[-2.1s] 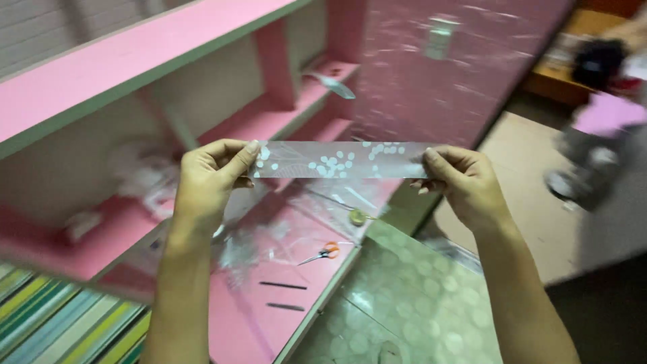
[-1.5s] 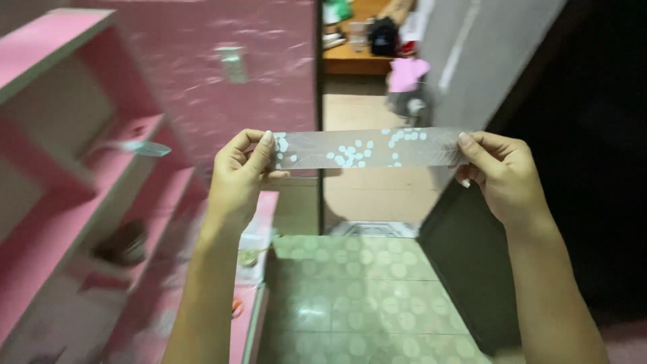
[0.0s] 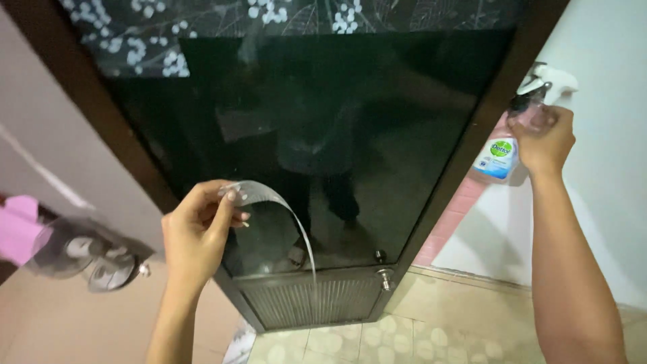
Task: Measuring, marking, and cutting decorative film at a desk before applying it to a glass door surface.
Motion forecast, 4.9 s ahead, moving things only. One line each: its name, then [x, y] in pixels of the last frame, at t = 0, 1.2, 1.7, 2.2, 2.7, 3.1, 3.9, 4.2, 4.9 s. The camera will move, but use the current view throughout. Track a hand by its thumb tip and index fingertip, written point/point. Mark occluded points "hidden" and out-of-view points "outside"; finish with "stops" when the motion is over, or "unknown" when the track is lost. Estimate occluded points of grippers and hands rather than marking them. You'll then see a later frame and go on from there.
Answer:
floral patterned film strip: [290, 209] [212, 230] [231, 223] [291, 212] [282, 179] [276, 139] [268, 57] [271, 55] [272, 54]
Dettol spray bottle: [511, 140] [238, 157] [476, 177] [544, 137] [494, 140] stops
left hand: [230, 193]/[238, 191] [149, 202]/[153, 192] [177, 194]/[185, 193] [245, 188]/[250, 186] [226, 159]/[225, 160] [200, 116]/[201, 128] [178, 60]/[179, 70] [180, 56]/[177, 68] [180, 54]/[173, 67]
right hand: [512, 121]/[545, 110] [160, 108]/[184, 103] [522, 92]/[523, 106] [576, 73]/[606, 73] unknown

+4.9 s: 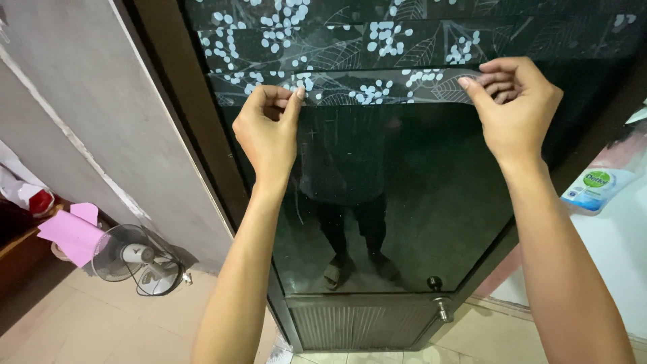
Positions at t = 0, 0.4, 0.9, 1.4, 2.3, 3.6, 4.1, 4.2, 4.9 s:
floral patterned film strip: [386, 87] [386, 88] [386, 87] [388, 88] [393, 87] [392, 86] [387, 114] [381, 143] [446, 273]
left hand: [300, 89]/[293, 101] [299, 87]/[291, 102] [329, 128]/[318, 90] [335, 135]/[321, 91] [333, 142]/[323, 92] [307, 135]/[318, 89] [372, 151]/[365, 105] [412, 179]/[415, 140] [463, 232]/[464, 232]
right hand: [460, 78]/[480, 70] [464, 78]/[483, 71] [470, 76]/[489, 71] [472, 78]/[495, 70] [474, 73]/[498, 70] [477, 75]/[493, 71] [460, 158]/[463, 161] [458, 189]/[463, 191] [614, 154]/outside

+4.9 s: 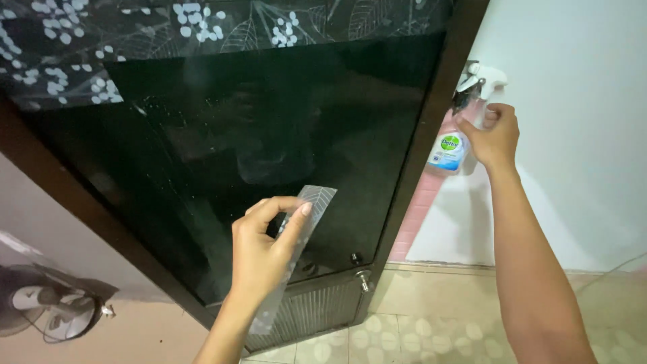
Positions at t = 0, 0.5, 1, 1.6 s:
floral patterned film strip: [295, 253] [271, 235] [193, 267] [129, 302]
Dettol spray bottle: [458, 131] [508, 138] [382, 163] [245, 204]
left hand: [308, 210]/[310, 209] [273, 216]/[276, 220] [191, 233]/[200, 239] [128, 249]/[139, 250]
right hand: [459, 121]/[494, 109] [516, 101]/[532, 81] [372, 102]/[375, 105] [220, 146]/[237, 120]

